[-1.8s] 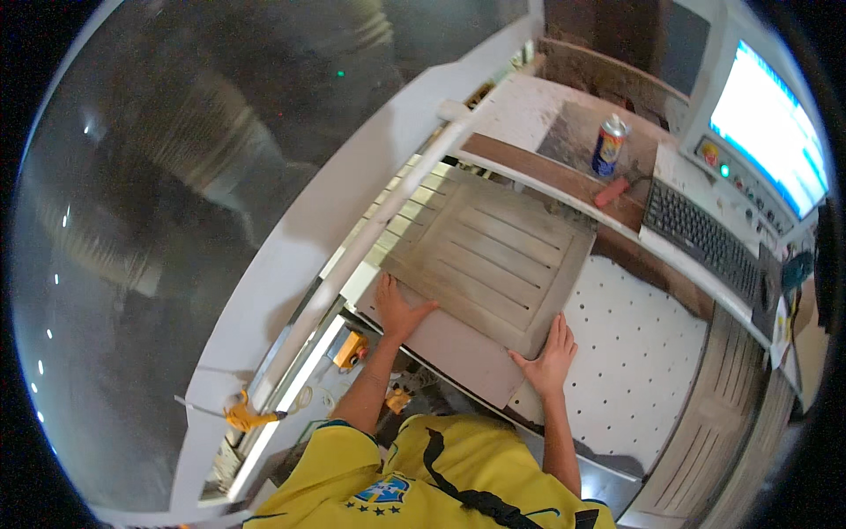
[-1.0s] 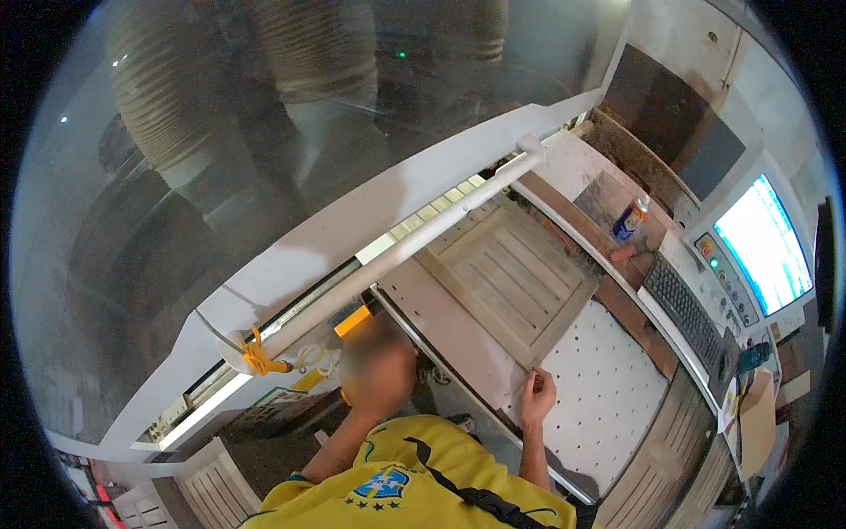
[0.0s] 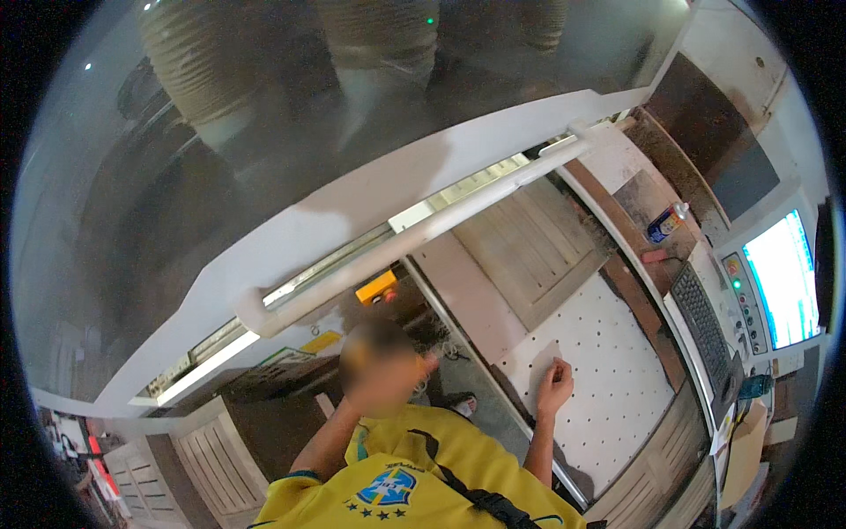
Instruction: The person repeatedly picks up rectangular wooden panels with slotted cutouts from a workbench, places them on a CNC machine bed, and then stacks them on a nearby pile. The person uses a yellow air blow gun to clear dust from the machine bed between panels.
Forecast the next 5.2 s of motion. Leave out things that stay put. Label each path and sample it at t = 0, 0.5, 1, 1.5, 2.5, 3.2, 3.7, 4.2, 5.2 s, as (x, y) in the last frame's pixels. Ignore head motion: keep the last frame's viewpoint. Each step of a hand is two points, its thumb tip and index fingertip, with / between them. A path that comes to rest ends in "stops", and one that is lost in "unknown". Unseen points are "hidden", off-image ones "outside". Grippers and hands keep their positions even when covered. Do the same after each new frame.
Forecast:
yellow air blow gun: (304, 353) (322, 374) (335, 388) (272, 416) (457, 439) outside outside outside hidden
left hand: (423, 357)/(411, 365) (340, 420)/(348, 437) (351, 382)/(351, 402) (326, 387)/(326, 377) (434, 421)/(410, 392) (446, 447)/(443, 417) (451, 475)/(458, 451) (464, 511)/(461, 493) outside
right hand: (554, 364)/(554, 360) (564, 366)/(566, 359) (421, 344)/(416, 336) (359, 402)/(353, 359) (427, 438)/(423, 412) (593, 524)/outside outside outside outside

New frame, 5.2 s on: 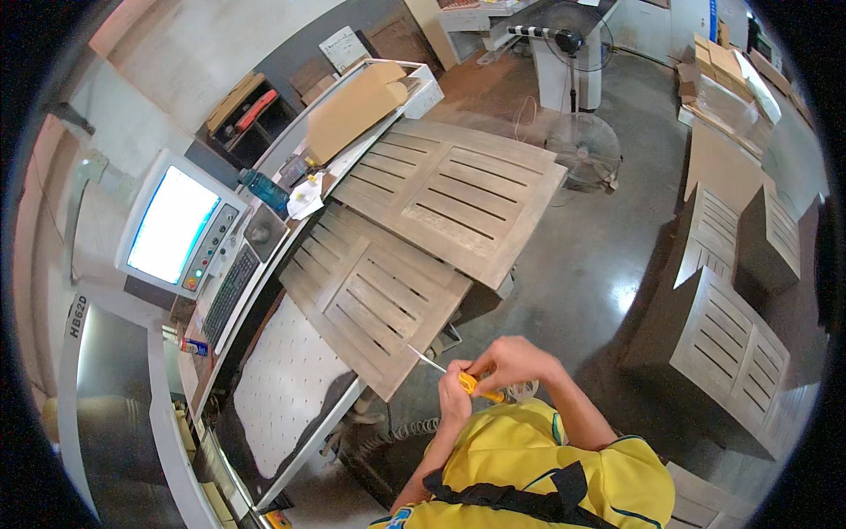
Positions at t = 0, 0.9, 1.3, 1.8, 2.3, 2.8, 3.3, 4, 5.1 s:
slotted wooden panel: (443, 185) (440, 182) (435, 188) (425, 187) (431, 181) (431, 181) (431, 181) (449, 180) (445, 170)
yellow air blow gun: (471, 384) (432, 418) (418, 436) outside outside outside outside stops
left hand: (455, 366)/(474, 369) (412, 408)/(436, 409) (399, 434)/(420, 430) outside outside outside (381, 383)/(380, 377) (439, 241)/(412, 256) (531, 268)/(466, 253)
right hand: (477, 380)/(484, 369) (526, 216)/(541, 222) (517, 224)/(550, 217) (521, 217)/(548, 212) (540, 332)/(540, 341) (581, 375)/(578, 384) (548, 225)/(546, 236) (535, 241)/(536, 235) (569, 170)/(555, 138)

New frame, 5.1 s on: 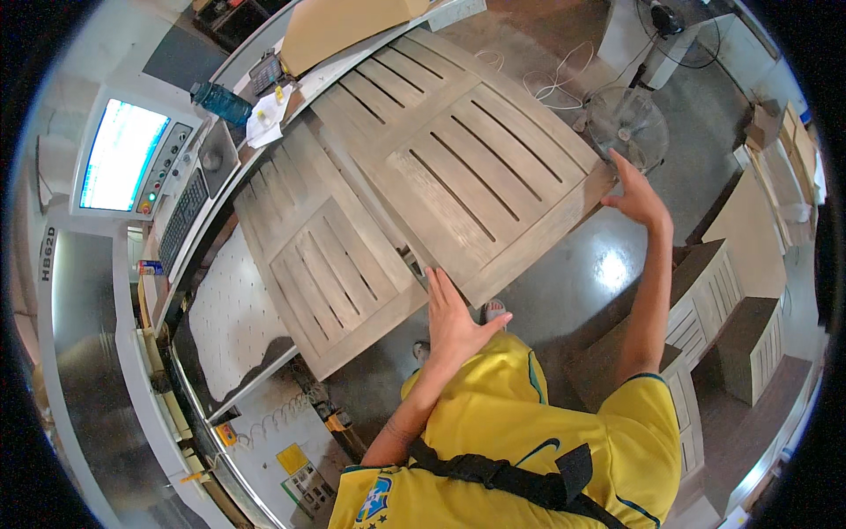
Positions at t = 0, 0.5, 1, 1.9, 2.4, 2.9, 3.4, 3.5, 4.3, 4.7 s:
slotted wooden panel: hidden hidden hidden hidden (201, 331) (201, 331) (201, 331) (201, 331) (196, 340) (205, 350)
slotted wooden panel: (443, 148) (438, 143) (432, 143) (436, 150) (438, 139) (433, 139) (440, 132) (440, 133) (436, 120) (436, 120)
left hand: (503, 312)/(436, 266) (479, 295)/(434, 272) (470, 287)/(434, 274) (471, 307)/(437, 290) (478, 309)/(441, 288) (479, 304)/(445, 284) (496, 307)/(454, 278) (492, 311)/(454, 277) (254, 322)/(241, 321) (270, 346)/(250, 342)
right hand: (605, 201)/(609, 152) (595, 197)/(597, 169) (587, 191)/(594, 173) (594, 217)/(600, 196) (605, 215)/(610, 193) (594, 197)/(597, 183) (588, 169)/(607, 174) (589, 168)/(606, 172) (321, 367)/(309, 369) (309, 378)/(303, 377)

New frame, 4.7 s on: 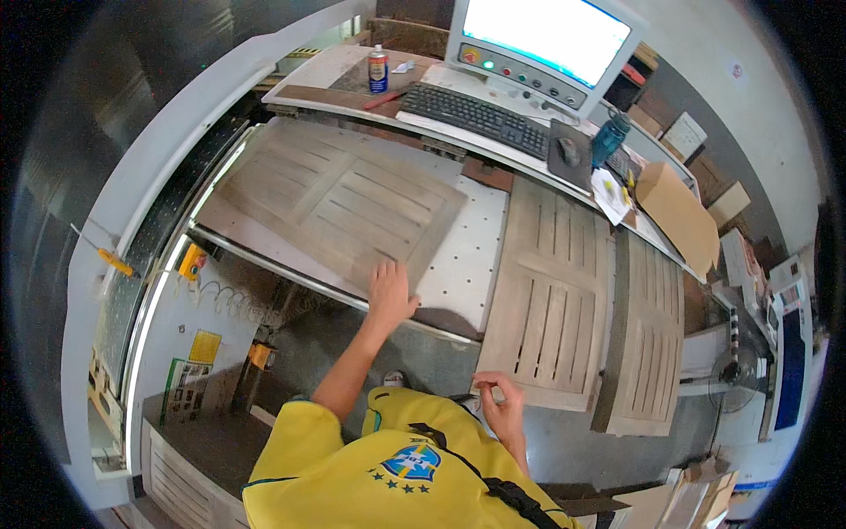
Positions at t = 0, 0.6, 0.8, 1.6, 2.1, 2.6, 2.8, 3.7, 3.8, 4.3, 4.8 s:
slotted wooden panel: (330, 198) (333, 229) (343, 235) (578, 342) (652, 400) (642, 347) (646, 331) (653, 324) stops
slotted wooden panel: (553, 284) (553, 284) (553, 284) (553, 284) (553, 284) (553, 284) (553, 284) (547, 288) (544, 290) (493, 290) (349, 285)
left hand: (415, 296)/(402, 268) (404, 353)/(393, 315) (317, 295)/(295, 286) (500, 388)/(496, 399) (611, 400)/(599, 404) (597, 418)/(593, 419) (574, 408)/(573, 406) (478, 346)/(454, 336) (472, 342)/(447, 339) (420, 380)/(395, 383) (311, 401)/(316, 415)
right hand: (481, 384)/(478, 378) (422, 328)/(415, 320) (416, 314)/(419, 309) (614, 460)/(622, 452) (598, 512)/(602, 516) (611, 448)/(617, 454) (617, 426)/(623, 433) (571, 377)/(591, 370) (573, 378)/(577, 375) (537, 392)/(541, 384) (450, 359)/(453, 346)

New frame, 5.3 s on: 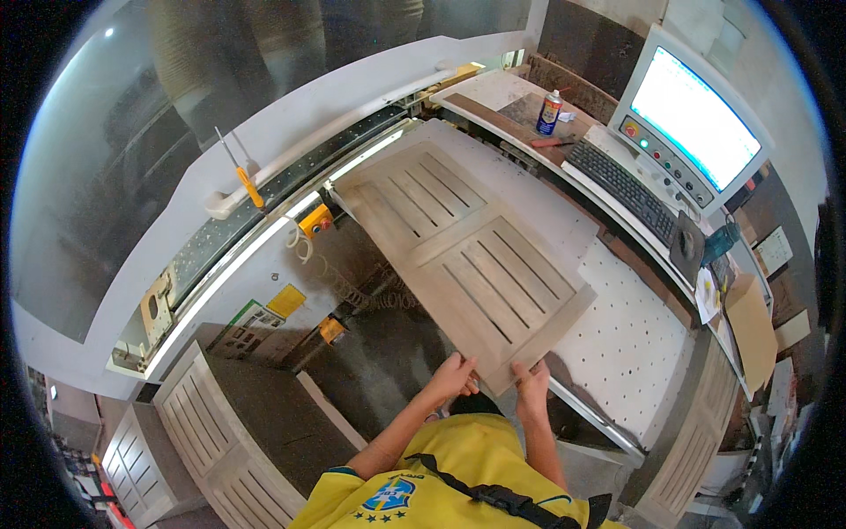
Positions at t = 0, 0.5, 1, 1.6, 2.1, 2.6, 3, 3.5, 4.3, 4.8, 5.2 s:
slotted wooden panel: (456, 245) (465, 218) (459, 204) (425, 174) (443, 167) (433, 166) (432, 164) (434, 160) (431, 161) stops
pale pink backing board: (529, 198) (529, 198) (529, 198) (407, 250) (413, 237) (402, 235) (401, 234) (399, 232) (394, 229) (394, 228) (402, 232)
left hand: (473, 357)/(473, 365) (444, 281)/(433, 277) (424, 267)/(387, 248) (384, 233)/(353, 205) (406, 223)/(377, 193) (388, 217)/(365, 185) (385, 209)/(366, 184) (389, 200)/(366, 183) (394, 199)/(371, 182) (392, 202)/(370, 184) (392, 206)/(368, 188)
right hand: (522, 360)/(523, 352) (558, 320)/(578, 316) (530, 298)/(551, 289) (480, 271)/(497, 247) (471, 285)/(499, 253) (449, 274)/(485, 243) (456, 254)/(483, 234) (449, 244)/(483, 223) (424, 274)/(428, 253) (426, 272)/(429, 250) (456, 250)/(487, 228)

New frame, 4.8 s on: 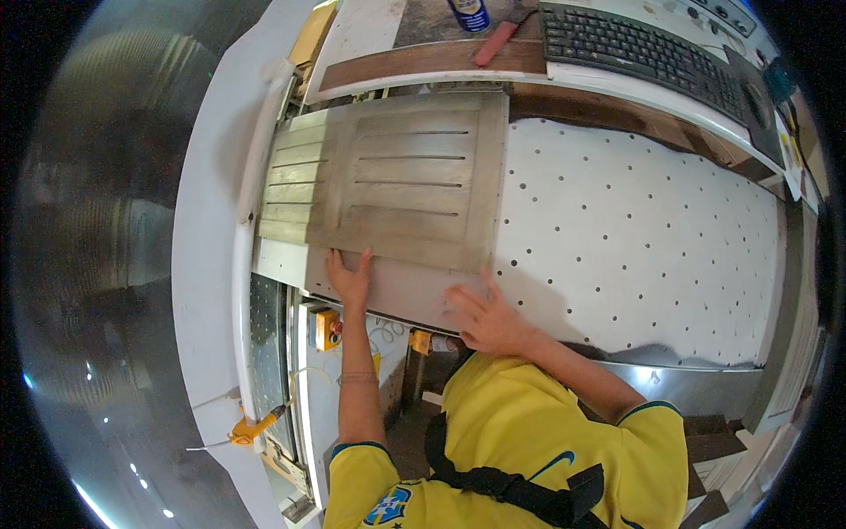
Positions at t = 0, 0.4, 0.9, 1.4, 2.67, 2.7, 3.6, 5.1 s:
pale pink backing board: (397, 288) (407, 290) (419, 296) (393, 291) (363, 292) (363, 292) (363, 292) hidden
left hand: (372, 251)/(335, 246) (375, 255)/(338, 251) (375, 264)/(350, 254) (409, 305)/(386, 288) (461, 336)/(467, 327) (474, 343)/(480, 334) (621, 432)/(622, 417) (763, 381)/(758, 347)
right hand: (464, 331)/(450, 306) (480, 277)/(498, 225) (468, 271)/(496, 213) (471, 274)/(495, 217) (552, 388)/(572, 367) (553, 394)/(572, 374) (598, 443)/(610, 427) (778, 423)/(786, 421)

